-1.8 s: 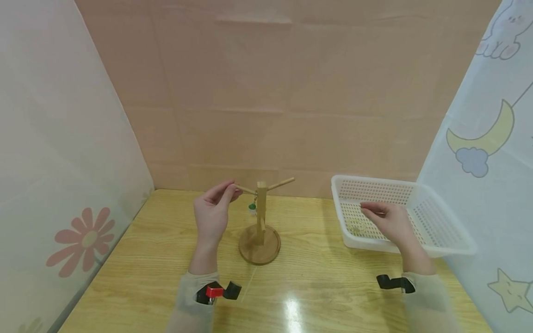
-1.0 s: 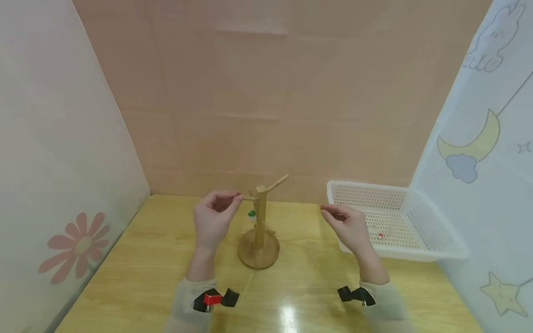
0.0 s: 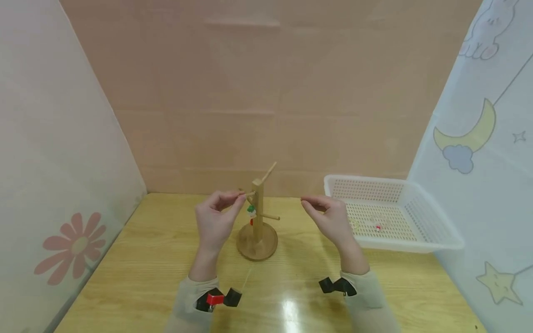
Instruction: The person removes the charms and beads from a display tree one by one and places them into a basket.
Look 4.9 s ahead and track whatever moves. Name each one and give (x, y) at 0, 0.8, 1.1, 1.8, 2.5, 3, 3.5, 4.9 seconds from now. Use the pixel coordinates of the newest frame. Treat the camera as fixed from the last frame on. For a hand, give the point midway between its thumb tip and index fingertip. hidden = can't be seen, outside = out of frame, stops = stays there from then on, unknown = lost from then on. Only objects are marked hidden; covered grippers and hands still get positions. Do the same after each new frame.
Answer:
wooden display tree: (257, 222) (266, 224) (270, 225) stops
green and white charm keyring: (252, 210) (252, 210) (252, 210) (252, 210) (252, 210) (252, 210) (252, 210) (271, 217)
left hand: (245, 199) (264, 210) (274, 213) (244, 196) (252, 205) stops
right hand: (306, 203) (308, 203) (308, 203) (292, 198) (282, 201) stops

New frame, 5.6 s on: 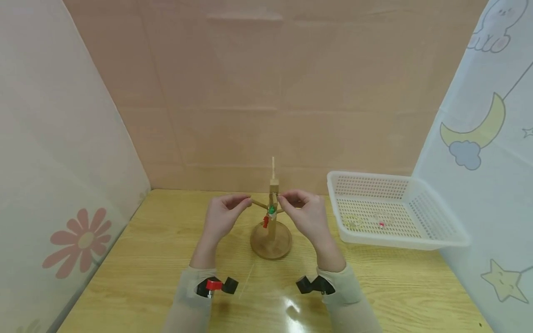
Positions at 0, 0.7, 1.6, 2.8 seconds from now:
green and white charm keyring: (272, 211) (275, 213) (276, 217) (280, 218)

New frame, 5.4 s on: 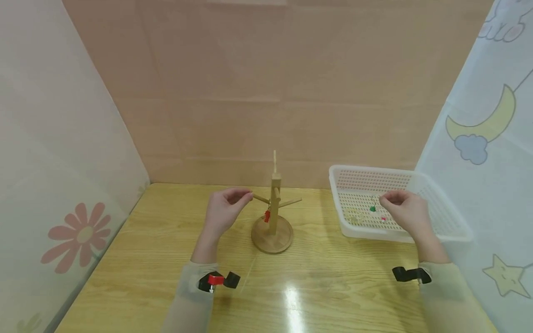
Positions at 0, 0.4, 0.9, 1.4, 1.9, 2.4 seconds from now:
right hand: (388, 201) (384, 209) (385, 209) (384, 206) (378, 202) (372, 198)

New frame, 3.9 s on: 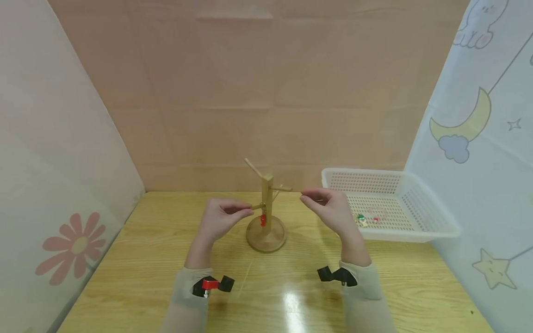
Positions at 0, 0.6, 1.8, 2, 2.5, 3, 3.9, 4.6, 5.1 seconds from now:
red charm keyring: (263, 218) (263, 218) (263, 218) (263, 218) (263, 218) (263, 218) (275, 221) stops
left hand: (255, 212) (259, 215) (275, 218) (263, 203) (251, 178) stops
right hand: (305, 198) (296, 204) (292, 207) (289, 209) (285, 213) stops

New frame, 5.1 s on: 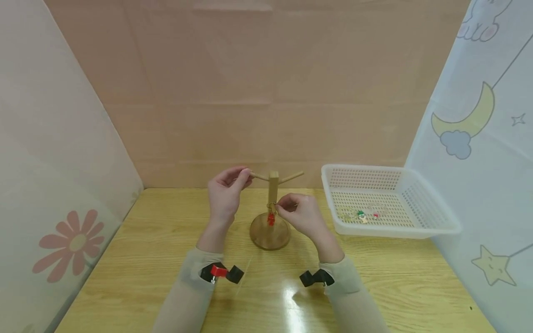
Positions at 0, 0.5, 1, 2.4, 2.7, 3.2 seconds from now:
red charm keyring: (271, 217) (271, 217) (272, 218) (275, 227) (274, 225) (289, 220)
right hand: (281, 210) (280, 210) (281, 210) (283, 217) (282, 216) (302, 210)

